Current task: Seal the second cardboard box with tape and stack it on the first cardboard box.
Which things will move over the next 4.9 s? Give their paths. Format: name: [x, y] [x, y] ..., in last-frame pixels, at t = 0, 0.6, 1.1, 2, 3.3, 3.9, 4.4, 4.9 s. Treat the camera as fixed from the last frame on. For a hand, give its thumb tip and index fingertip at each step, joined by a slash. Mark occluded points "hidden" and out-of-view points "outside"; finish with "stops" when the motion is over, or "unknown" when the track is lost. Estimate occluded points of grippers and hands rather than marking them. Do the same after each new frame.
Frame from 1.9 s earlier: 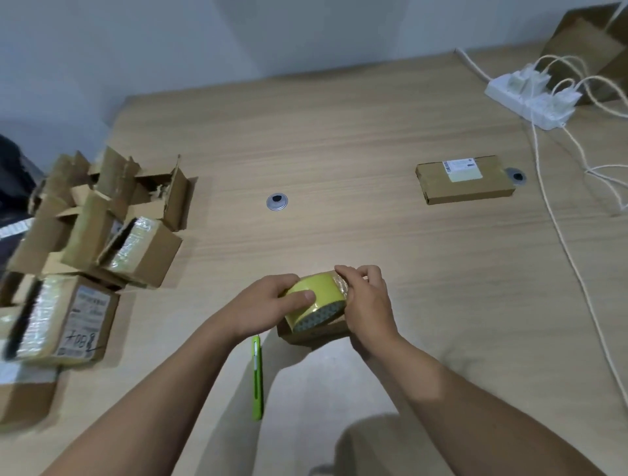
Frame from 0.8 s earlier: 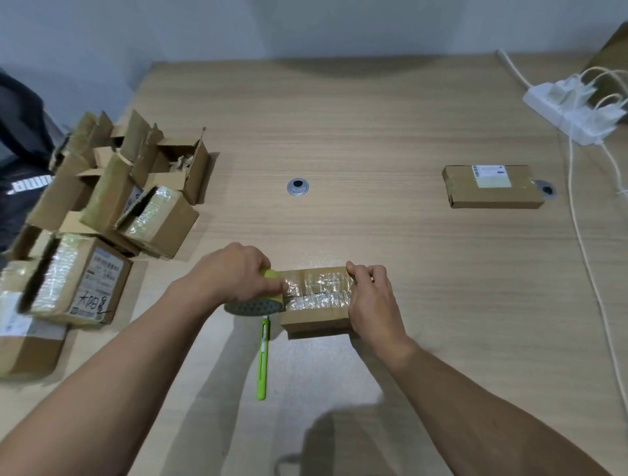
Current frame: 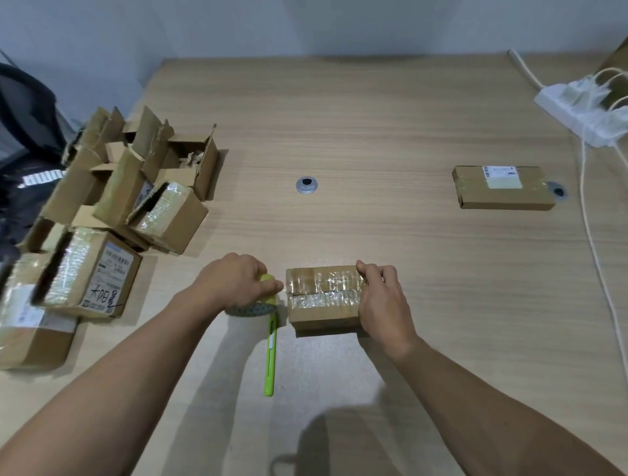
small taped cardboard box: [325, 297] [323, 298] [339, 298] [366, 304] [378, 293] [365, 296] [365, 296] [338, 317]
yellow tape roll: [254, 299] [263, 304] [284, 296] [373, 268] [328, 276] [302, 304] [313, 305] [349, 292]
left hand: [283, 280]/[256, 291] [287, 286]/[264, 300] [304, 277]/[290, 291] [378, 250]/[355, 268] [352, 262]/[325, 268] [328, 287]/[310, 291] [333, 288]/[316, 297] [364, 275]/[336, 287]
right hand: [376, 298]/[361, 261] [371, 286]/[359, 262] [367, 272]/[379, 256] [405, 257]/[396, 243] [411, 263]/[404, 242] [402, 261]/[389, 251] [401, 260]/[389, 252] [392, 300]/[388, 285]

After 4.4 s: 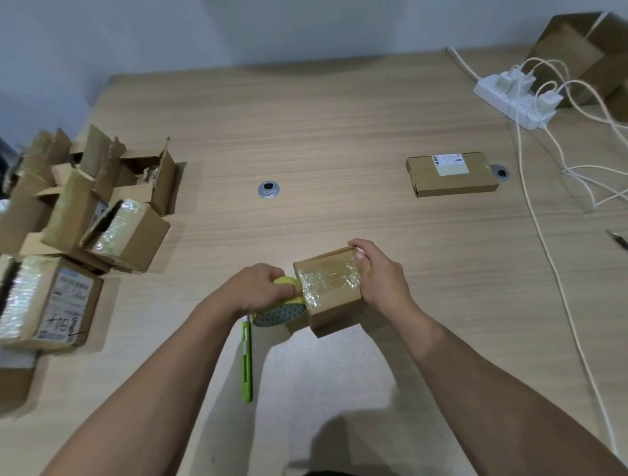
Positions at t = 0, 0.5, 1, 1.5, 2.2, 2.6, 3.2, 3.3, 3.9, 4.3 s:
small taped cardboard box: [331, 290] [309, 314] [320, 323] [318, 311] [298, 321] [296, 309] [299, 309] [304, 310] [326, 310] [329, 311]
yellow tape roll: [280, 304] [308, 286] [337, 293] [299, 287] [286, 288] [265, 288] [255, 301] [262, 305] [281, 311] [287, 318]
left hand: [298, 285]/[282, 296] [319, 268]/[297, 283] [350, 277]/[324, 288] [324, 281]/[293, 280] [297, 272]/[273, 284] [280, 277]/[245, 281] [272, 292]/[244, 300] [278, 296]/[252, 304] [283, 294]/[272, 308] [291, 298]/[286, 310]
right hand: [360, 251]/[349, 245] [358, 291]/[354, 277] [352, 279]/[342, 266] [353, 282]/[346, 290] [322, 277]/[316, 278] [326, 285]/[314, 279] [329, 289]/[317, 285] [335, 285]/[322, 284] [333, 275]/[335, 285] [337, 276]/[336, 283]

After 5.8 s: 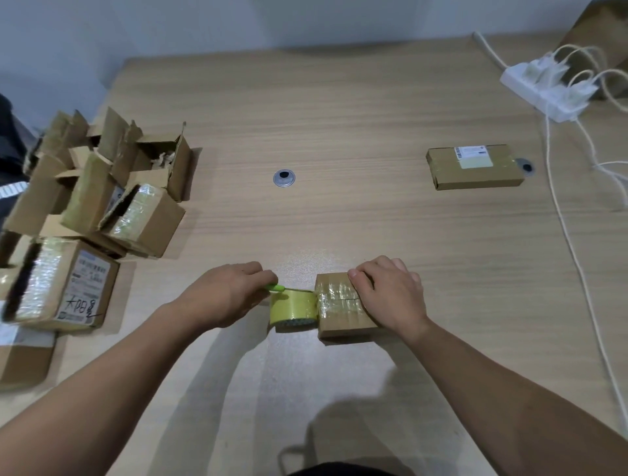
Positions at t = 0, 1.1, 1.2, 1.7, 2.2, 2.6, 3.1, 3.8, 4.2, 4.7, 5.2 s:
small taped cardboard box: [346, 305] [345, 306] [345, 306] [344, 306] [345, 306] [343, 307] [343, 309] [364, 301] stops
yellow tape roll: [293, 308] [293, 308] [293, 308] [293, 308] [294, 312] [288, 322] [268, 326] [223, 331] [181, 343] [180, 349] [181, 352]
green utility knife: [274, 289] [256, 259] [242, 275] [245, 352] stops
left hand: [270, 290]/[273, 283] [279, 265]/[283, 256] [269, 272]/[267, 264] [261, 296]/[251, 288] [306, 302]/[312, 291] [300, 304]/[303, 302] [269, 300]/[275, 303] [209, 306]/[224, 296] [187, 336]/[199, 331] [168, 372]/[176, 382] [170, 379]/[161, 387]
right hand: [355, 268]/[351, 274] [355, 268]/[350, 275] [355, 267]/[350, 274] [353, 268]/[349, 274] [353, 268]/[350, 274] [351, 269]/[349, 275] [345, 270]/[344, 251] [229, 291]/[231, 301] [197, 303]/[201, 310] [208, 291]/[209, 299] [204, 295]/[218, 310]

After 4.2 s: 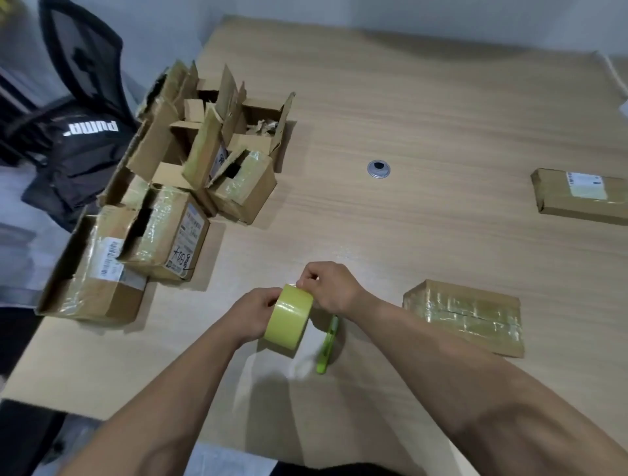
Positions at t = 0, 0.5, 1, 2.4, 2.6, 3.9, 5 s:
yellow tape roll: [289, 317] [275, 322] [275, 327] [272, 321] stops
left hand: [295, 312]/[303, 308] [256, 340]/[266, 351] [258, 347]/[255, 354] [310, 243]/[315, 251] [362, 270]/[365, 279] [445, 299]/[428, 277] [443, 296]/[437, 289]
right hand: [299, 279]/[303, 288] [299, 268]/[298, 276] [293, 271]/[297, 288] [330, 258]/[325, 265] [384, 255]/[375, 261] [493, 304]/[516, 287] [494, 300]/[498, 287]

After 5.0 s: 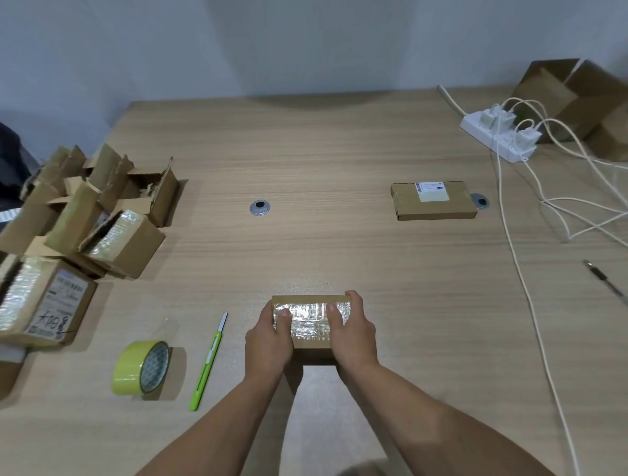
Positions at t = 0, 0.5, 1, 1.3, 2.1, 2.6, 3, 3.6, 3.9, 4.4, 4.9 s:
small taped cardboard box: [311, 326] [310, 325] [311, 326] [310, 326] [311, 326] [310, 326] [311, 313] [299, 311] stops
left hand: [282, 309]/[285, 303] [272, 307]/[288, 304] [285, 300]/[279, 316] [272, 302]/[277, 319] [282, 312]/[282, 301] [267, 314]/[280, 303] [264, 307]/[267, 296] [284, 292]/[271, 283] [274, 292]/[276, 287] [280, 283]/[277, 293] [264, 282]/[269, 303]
right hand: [330, 303]/[342, 291] [340, 299]/[343, 288] [326, 296]/[340, 294] [340, 298]/[338, 295] [328, 309]/[352, 286] [350, 300]/[348, 284] [340, 289]/[332, 291] [300, 290]/[326, 273] [313, 286]/[328, 272] [309, 280]/[319, 280] [325, 280]/[315, 290]

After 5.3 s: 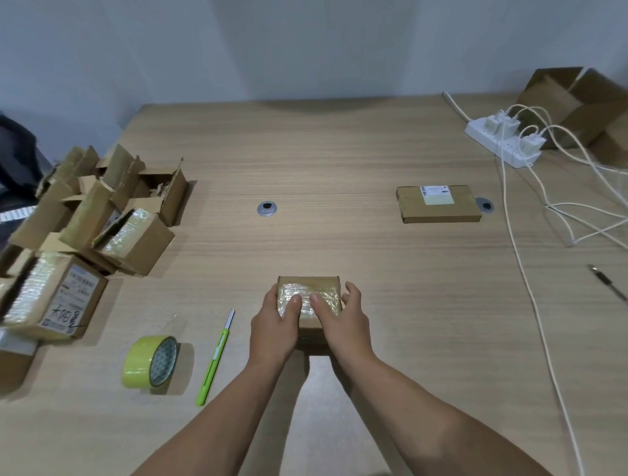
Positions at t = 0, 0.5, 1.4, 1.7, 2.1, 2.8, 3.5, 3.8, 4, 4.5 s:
small taped cardboard box: [308, 310] [307, 311] [304, 310] [308, 316] stops
left hand: [295, 294]/[285, 280] [276, 294]/[284, 283] [253, 305]/[259, 293] [262, 303]/[278, 306] [284, 306]/[283, 302] [274, 308]/[283, 310] [297, 311]/[284, 308] [291, 310]/[286, 307] [280, 311]/[286, 309] [297, 309]/[288, 307]
right hand: [310, 292]/[340, 277] [334, 293]/[325, 288] [344, 281]/[330, 297] [341, 286]/[335, 305] [315, 296]/[329, 304] [319, 298]/[331, 312] [304, 308]/[331, 302] [313, 309]/[329, 307] [322, 307]/[329, 305] [307, 304]/[329, 301]

